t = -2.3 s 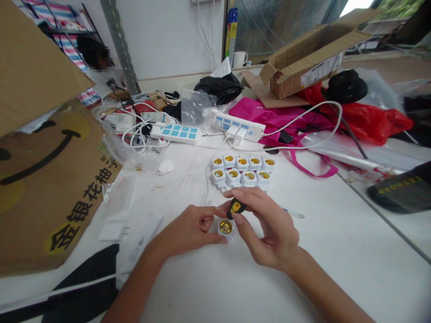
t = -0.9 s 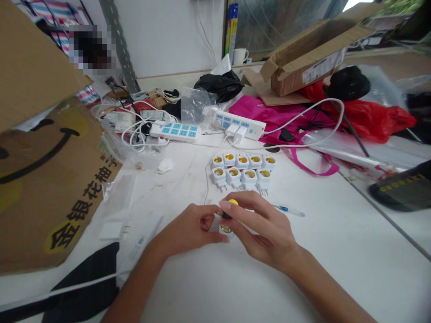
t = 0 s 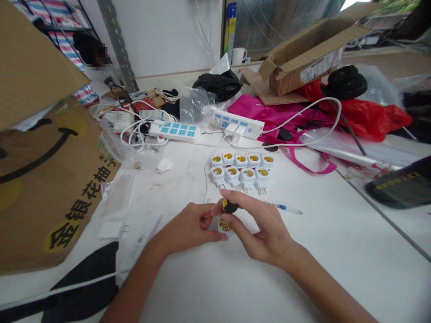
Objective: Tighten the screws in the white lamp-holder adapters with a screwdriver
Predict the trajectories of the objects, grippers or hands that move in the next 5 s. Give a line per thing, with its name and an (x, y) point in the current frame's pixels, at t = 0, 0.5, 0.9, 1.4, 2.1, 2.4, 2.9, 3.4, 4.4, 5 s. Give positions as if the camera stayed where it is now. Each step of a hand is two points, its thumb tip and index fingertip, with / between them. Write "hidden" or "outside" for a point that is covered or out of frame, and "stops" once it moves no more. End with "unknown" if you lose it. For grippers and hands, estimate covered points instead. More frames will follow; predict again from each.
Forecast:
black and yellow screwdriver: (228, 208) (232, 204) (223, 200) (257, 164) (238, 185) (241, 187) (240, 192) (241, 191) (243, 189) (250, 181)
right hand: (227, 217)/(220, 192) (219, 215)/(227, 187) (207, 210)/(217, 179) (252, 159)/(258, 155) (237, 180)/(248, 170) (236, 184)/(248, 173) (233, 191)/(242, 171) (233, 192)/(241, 172) (233, 187)/(243, 172) (240, 178)/(252, 167)

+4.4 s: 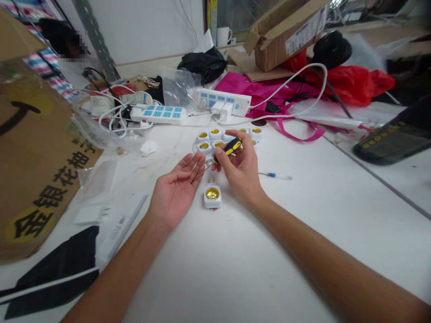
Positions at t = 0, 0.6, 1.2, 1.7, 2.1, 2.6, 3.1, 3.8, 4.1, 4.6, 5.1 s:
black and yellow screwdriver: (226, 151) (233, 144) (235, 144) (234, 144) (236, 144) (234, 144) (233, 144) (233, 145) (233, 144) (232, 142) (236, 139)
left hand: (192, 174)/(190, 155) (197, 171)/(196, 155) (202, 167)/(200, 161) (203, 163)/(197, 169) (196, 159)/(195, 167) (191, 157)/(192, 156) (192, 157)/(187, 162) (196, 162)/(190, 158) (195, 161)/(190, 158) (198, 163)/(193, 159) (198, 163)/(196, 164)
right hand: (213, 147)/(225, 135) (222, 139)/(235, 131) (224, 137)/(239, 129) (224, 137)/(239, 129) (226, 136)/(240, 130) (225, 136)/(239, 131) (222, 137)/(238, 136) (222, 137)/(238, 137) (222, 137)/(238, 137) (223, 137)/(239, 124) (223, 135)/(242, 125)

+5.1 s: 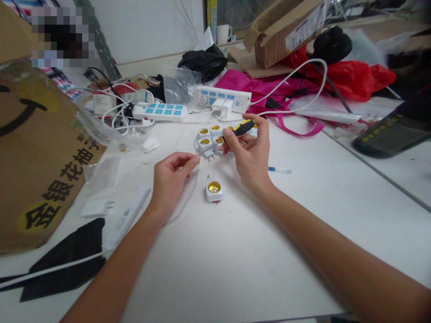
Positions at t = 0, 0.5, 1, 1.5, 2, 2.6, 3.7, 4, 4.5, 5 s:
black and yellow screwdriver: (236, 132) (239, 129) (263, 115) (255, 112) (245, 116) (232, 132) (215, 146) stops
white lamp-holder adapter: (214, 190) (214, 190) (214, 190) (207, 178) (206, 183) stops
left hand: (200, 157)/(198, 158) (204, 157)/(198, 154) (227, 220)/(224, 186) (220, 187)/(216, 171) (216, 191)/(213, 176) (216, 194)/(215, 179) stops
right hand: (224, 128)/(242, 119) (231, 126)/(247, 113) (257, 116)/(278, 90) (242, 116)/(273, 76) (230, 128)/(262, 79) (222, 143)/(246, 97) (211, 158)/(215, 119) (210, 157)/(212, 118) (213, 159)/(211, 120) (213, 160)/(212, 121)

